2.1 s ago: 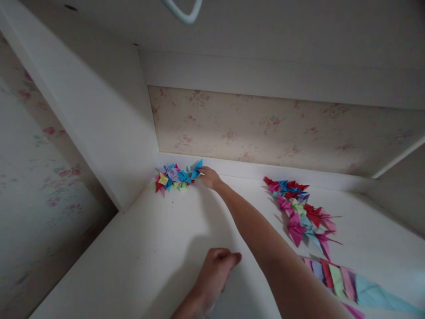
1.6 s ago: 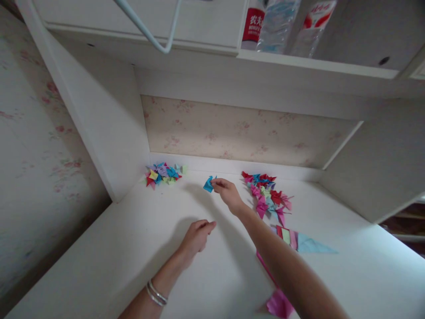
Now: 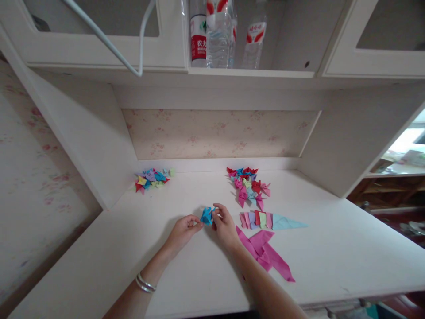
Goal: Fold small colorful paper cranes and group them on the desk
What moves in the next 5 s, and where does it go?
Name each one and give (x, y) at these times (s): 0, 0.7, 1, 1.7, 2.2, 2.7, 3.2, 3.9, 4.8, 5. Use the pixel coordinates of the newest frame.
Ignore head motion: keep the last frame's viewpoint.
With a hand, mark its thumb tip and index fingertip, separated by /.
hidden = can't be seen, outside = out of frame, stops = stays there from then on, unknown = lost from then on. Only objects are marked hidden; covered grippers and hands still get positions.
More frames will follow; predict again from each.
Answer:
blue paper crane: (207, 216) (226, 191) (264, 186) (268, 200) stops
blue paper crane: (159, 176) (159, 176) (159, 176) (159, 176) (159, 176) (159, 176) (159, 176) (164, 176) (264, 179) (276, 183)
left hand: (205, 222)/(201, 225) (204, 223)/(202, 225) (203, 224)/(203, 225) (203, 222)/(203, 223) (203, 224)/(203, 224) (201, 224)/(202, 224) (183, 199)/(183, 200) (163, 174)/(160, 177) (260, 171)/(260, 173) (271, 177)/(272, 179)
right hand: (214, 211)/(213, 206) (233, 189)/(233, 190) (269, 183)/(269, 183) (272, 197)/(270, 195) (286, 200)/(279, 190) (231, 231)/(221, 231) (208, 244)/(199, 246) (208, 249)/(198, 248) (206, 254)/(197, 249) (205, 254)/(197, 251)

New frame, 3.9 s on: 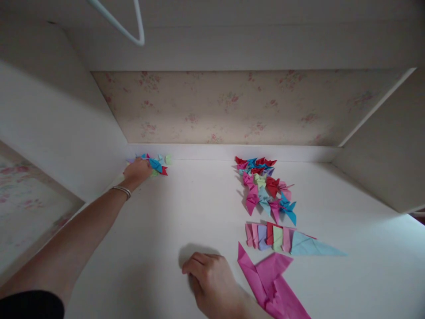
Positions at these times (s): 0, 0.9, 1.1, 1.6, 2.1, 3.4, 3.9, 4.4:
blue paper crane: (155, 165) (288, 182) (304, 186) (303, 192) (295, 190) stops
lavender paper crane: (139, 163) (139, 163) (139, 163) (139, 163) (139, 163) (139, 163) (133, 160) (178, 176)
left hand: (151, 164)/(149, 168) (284, 173)/(283, 175) (298, 180)/(300, 183) (301, 185)/(299, 181) (291, 183)/(288, 192) (180, 213)/(188, 217) unknown

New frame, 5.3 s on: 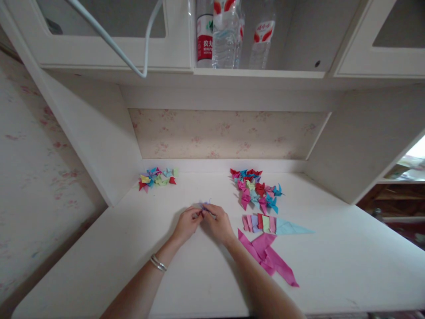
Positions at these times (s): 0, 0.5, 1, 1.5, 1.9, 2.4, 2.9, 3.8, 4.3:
lavender paper crane: (204, 208) (202, 204) (203, 209) (204, 209) (206, 209) (207, 208) (207, 209) (271, 191) (289, 205)
right hand: (206, 212)/(202, 205) (212, 205)/(209, 202) (207, 210)/(203, 213) (209, 209)/(206, 218) (213, 206)/(209, 216) (211, 207)/(208, 214) (212, 207)/(210, 216) (274, 192)/(275, 194) (294, 206)/(291, 204)

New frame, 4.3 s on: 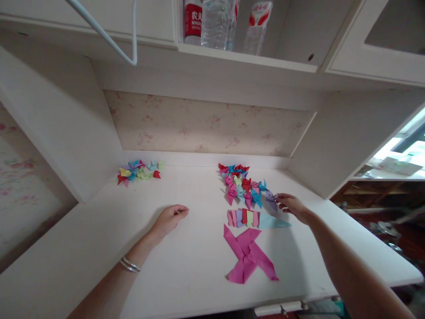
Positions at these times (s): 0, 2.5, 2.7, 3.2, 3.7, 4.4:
light green paper crane: (147, 175) (146, 171) (146, 172) (194, 202) (200, 212) (197, 218)
left hand: (189, 211)/(188, 212) (144, 175)/(140, 177) (145, 178)/(143, 179) (185, 207)/(186, 208) (190, 212)/(192, 215) (189, 215)/(192, 218)
right hand: (276, 201)/(274, 199) (288, 221)/(287, 221) (289, 222)/(287, 221) (289, 223)/(286, 221) (271, 217)/(269, 215) (208, 214)/(205, 217)

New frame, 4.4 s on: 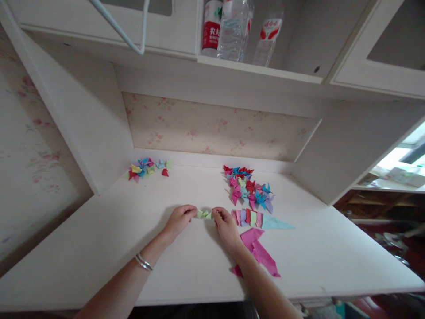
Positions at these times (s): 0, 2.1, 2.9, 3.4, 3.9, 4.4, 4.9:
light green paper crane: (205, 214) (259, 172) stops
left hand: (198, 210)/(200, 214) (257, 168)/(255, 168) (226, 175)/(220, 181) (190, 205)/(178, 212) (188, 206)/(178, 216) (184, 197)/(176, 209) (164, 189)/(158, 204)

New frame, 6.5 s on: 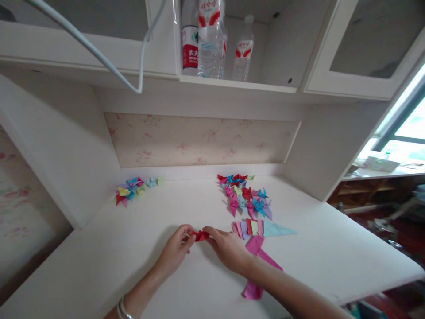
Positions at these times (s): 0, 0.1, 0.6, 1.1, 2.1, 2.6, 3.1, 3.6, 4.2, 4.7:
red paper crane: (202, 236) (202, 243) (212, 237) (262, 181) (259, 178) stops
left hand: (196, 234)/(195, 233) (198, 238)/(195, 239) (201, 243)/(200, 239) (200, 238)/(201, 241) (195, 228)/(194, 240) (195, 226)/(194, 239) (195, 225)/(195, 235) (195, 233)/(196, 240) (186, 229)/(187, 233) (130, 196)/(128, 196)
right hand: (209, 240)/(203, 233) (210, 247)/(204, 238) (224, 234)/(219, 237) (268, 182)/(267, 182) unknown

